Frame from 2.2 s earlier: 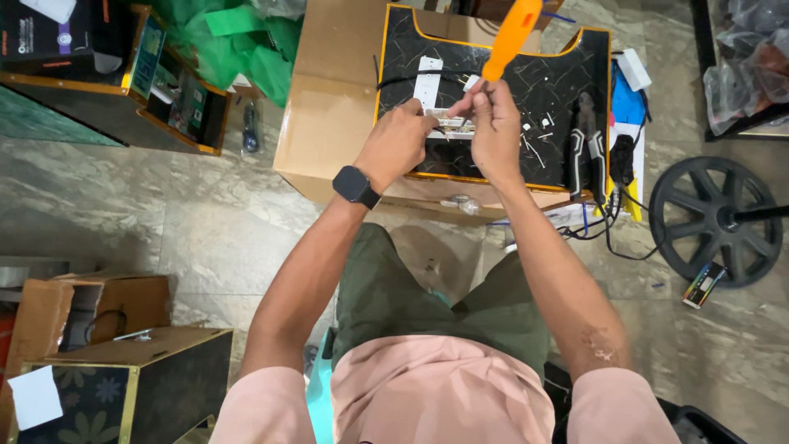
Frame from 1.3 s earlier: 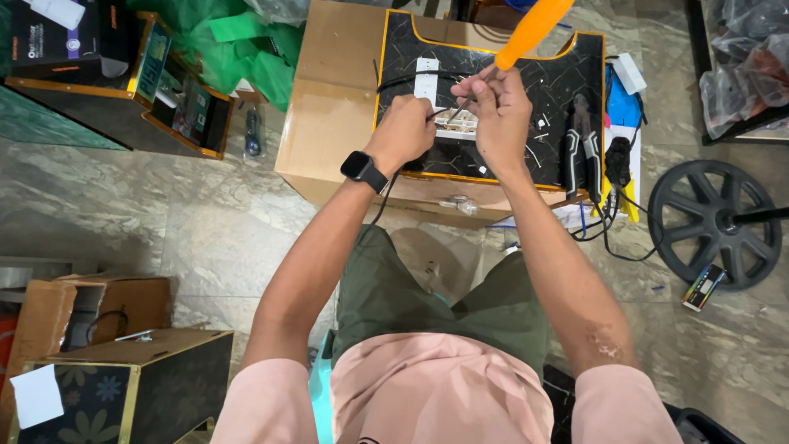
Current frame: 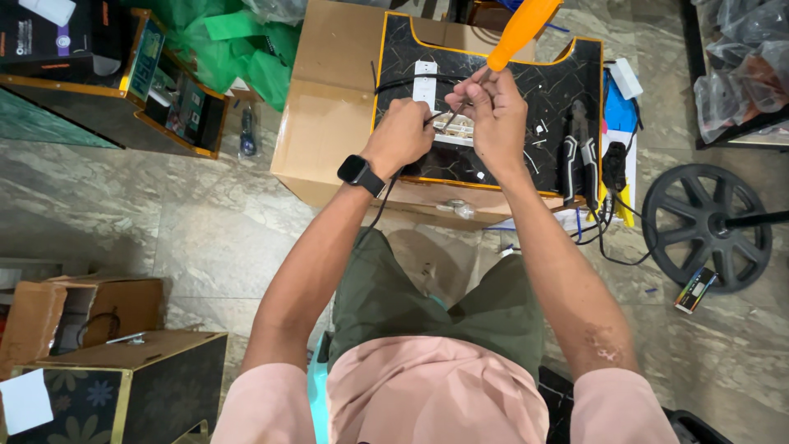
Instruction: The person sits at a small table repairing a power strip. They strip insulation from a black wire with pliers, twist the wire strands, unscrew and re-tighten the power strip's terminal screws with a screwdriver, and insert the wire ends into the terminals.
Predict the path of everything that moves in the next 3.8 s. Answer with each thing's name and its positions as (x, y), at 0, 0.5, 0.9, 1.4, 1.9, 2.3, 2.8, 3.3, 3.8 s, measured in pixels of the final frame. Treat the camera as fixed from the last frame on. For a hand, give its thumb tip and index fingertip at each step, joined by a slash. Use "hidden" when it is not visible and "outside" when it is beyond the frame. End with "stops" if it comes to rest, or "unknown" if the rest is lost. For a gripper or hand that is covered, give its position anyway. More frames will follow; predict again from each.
orange-handled screwdriver: (497, 62) (484, 65) (487, 66) (475, 75) (490, 74) (480, 59) (466, 70) (479, 78) (499, 69)
left hand: (428, 124)/(425, 123) (428, 123)/(426, 123) (428, 122)/(424, 123) (435, 143)/(432, 126) stops
right hand: (472, 83)/(472, 79) (460, 89)/(466, 85) (450, 95)/(458, 84) (442, 106)/(460, 101) (452, 105)/(463, 106) (456, 97)/(457, 88) (445, 105)/(449, 92) (444, 104)/(463, 106) (460, 92)/(500, 42)

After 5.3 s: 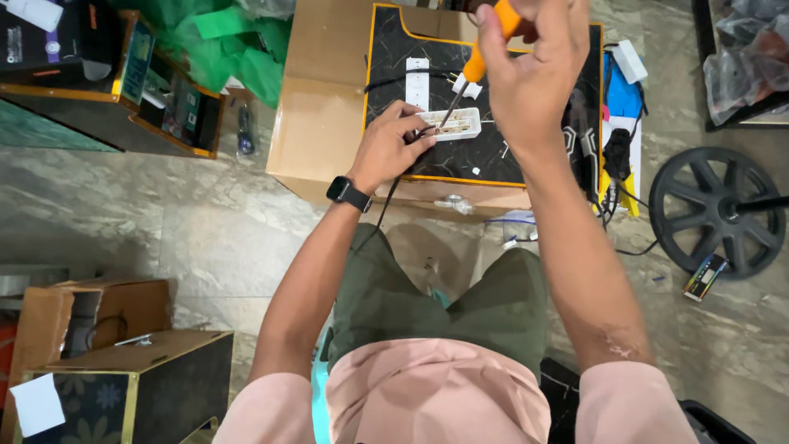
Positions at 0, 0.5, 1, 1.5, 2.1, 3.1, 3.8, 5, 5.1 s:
orange-handled screwdriver: (475, 69) (468, 70) (461, 70) (467, 73) (476, 60) (483, 82) (481, 79) (491, 63) (490, 63)
left hand: (431, 140)/(427, 130) (431, 141)/(424, 134) (433, 139)/(424, 133) (434, 142)/(424, 136) (432, 142)/(425, 135) (426, 122)/(425, 110) (427, 118)/(428, 116) stops
right hand: (480, 6)/outside (469, 21)/(499, 14) (480, 31)/(486, 10) (475, 33)/(500, 16) (473, 53)/(508, 13) (486, 73)/(520, 24) (480, 67)/(514, 14) (496, 49)/outside (496, 50)/outside

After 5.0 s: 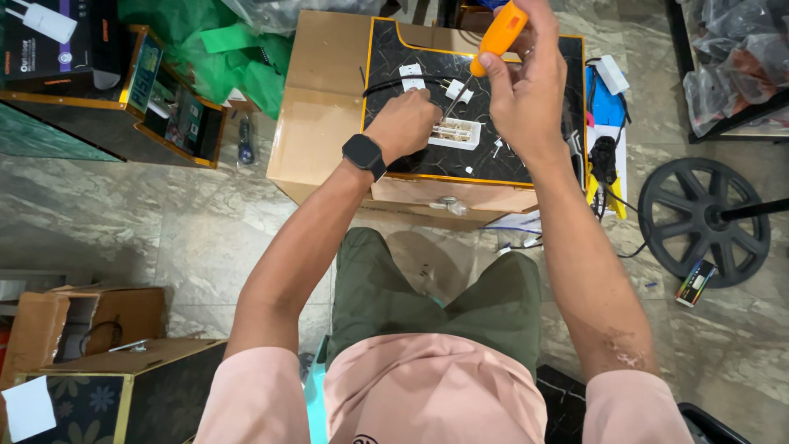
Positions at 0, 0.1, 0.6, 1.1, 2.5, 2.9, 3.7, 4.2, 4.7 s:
orange-handled screwdriver: (480, 65) (479, 65) (478, 64) (471, 66) (469, 59) (464, 63) (472, 61) (472, 63) (523, 70)
right hand: (484, 54)/(517, 6) (484, 55)/(515, 8) (481, 51)/(513, 4) (478, 35)/(501, 5) (490, 23)/(498, 8) (479, 30)/(486, 7) (488, 16)/(495, 9) (474, 27)/(490, 11) (575, 41)/(592, 32)

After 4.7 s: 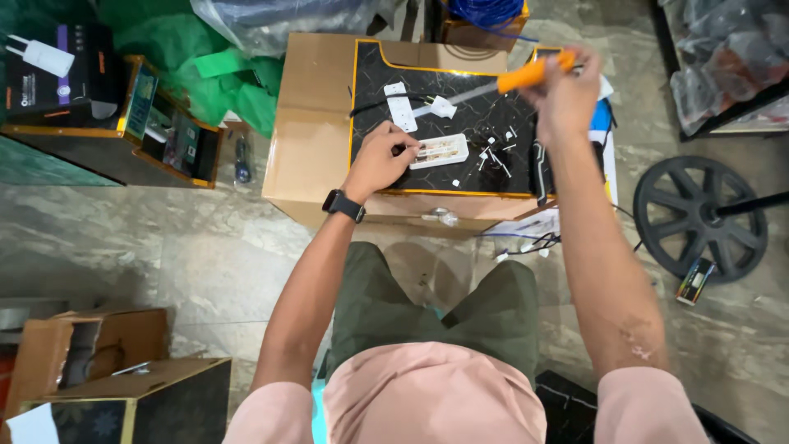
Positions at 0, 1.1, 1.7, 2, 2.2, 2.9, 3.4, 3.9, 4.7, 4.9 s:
orange-handled screwdriver: (503, 84) (459, 116) stops
open white power strip body: (438, 152) (439, 146) (437, 150) (438, 149) (439, 148) (438, 148) (438, 143) (437, 144) (431, 143) (421, 152)
long black power cord: hidden (384, 212) (384, 201) (381, 197) (381, 197) (380, 207) (379, 216) (381, 211) (393, 208) (390, 210)
left hand: (413, 151)/(416, 145) (418, 166)/(420, 151) (413, 149)/(420, 137) (414, 158)/(417, 146) (413, 156)/(418, 147) (413, 149)/(418, 137) (423, 160)/(423, 142) stops
right hand: (552, 54)/(568, 44) (433, 174)/(427, 161) (429, 174)/(423, 166) (428, 175)/(423, 168) (425, 173)/(423, 166) (441, 171)/(441, 145) (443, 169)/(434, 156) (537, 123)/(536, 117) (465, 113)/(462, 108) (405, 106)/(402, 102)

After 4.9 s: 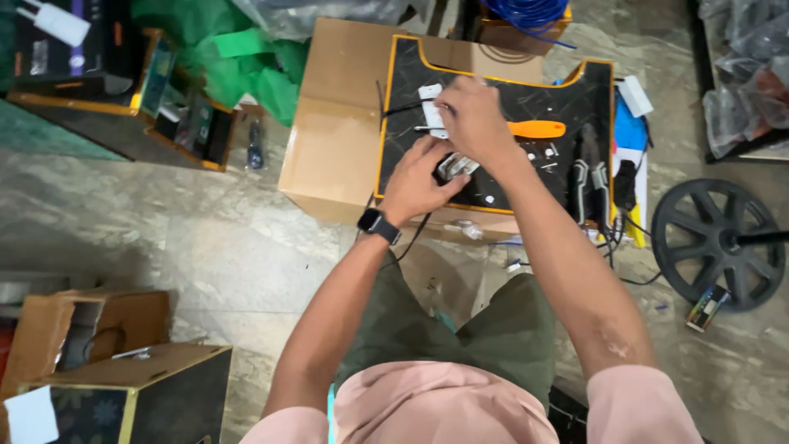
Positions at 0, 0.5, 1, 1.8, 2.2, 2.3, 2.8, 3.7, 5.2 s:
open white power strip body: (459, 165) (464, 163) (464, 163) (465, 162) (466, 164) (466, 165) (472, 168) (466, 170) (488, 172)
short black wire piece: (417, 105) (406, 110) (418, 142) (429, 149) (378, 178) (366, 186) (372, 202) (379, 229) (463, 224)
left hand: (463, 176)/(457, 145) (414, 135)/(406, 136) (442, 132)/(443, 124) (443, 152)/(432, 149) (445, 159)/(443, 153) (443, 161)/(441, 157) (436, 168)/(434, 154) (439, 154)/(439, 137) (488, 187)/(497, 173)
right hand: (443, 112)/(440, 107) (410, 101)/(405, 100) (490, 106)/(484, 69) (470, 167)/(457, 158) (466, 170)/(466, 156) (466, 173)/(468, 156) (469, 183)/(468, 158) (467, 183)/(464, 159) (486, 178)/(485, 178)

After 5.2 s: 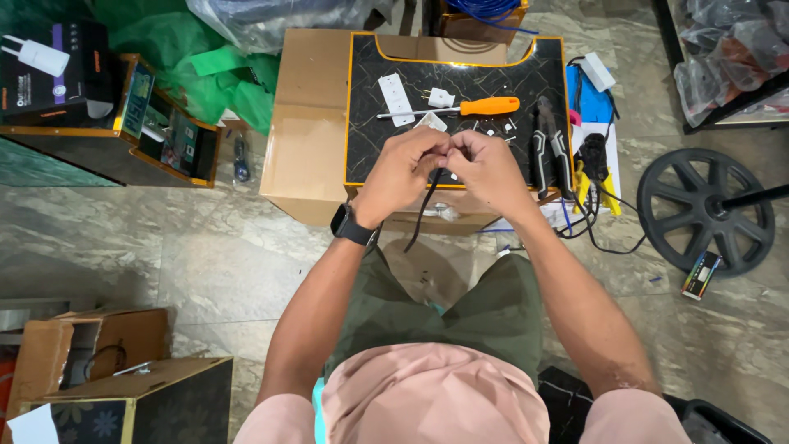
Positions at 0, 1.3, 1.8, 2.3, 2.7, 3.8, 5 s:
short black wire piece: (427, 201) (392, 154) (426, 140) (400, 111) (383, 139) (455, 149) (454, 158)
black and grey pliers: (549, 142) (549, 142) (549, 142) (549, 142) (544, 142) (533, 141) (489, 140)
left hand: (443, 161)/(448, 146) (375, 113)/(383, 116) (410, 109)/(415, 113) (359, 89)/(375, 96) (421, 130)/(433, 139) (490, 132)/(489, 124) (470, 136)/(469, 125)
right hand: (444, 155)/(444, 155) (462, 141)/(464, 128) (438, 135)/(442, 135) (497, 135)/(499, 140) (501, 108)/(500, 106) (526, 183)/(525, 160) (494, 193)/(486, 157)

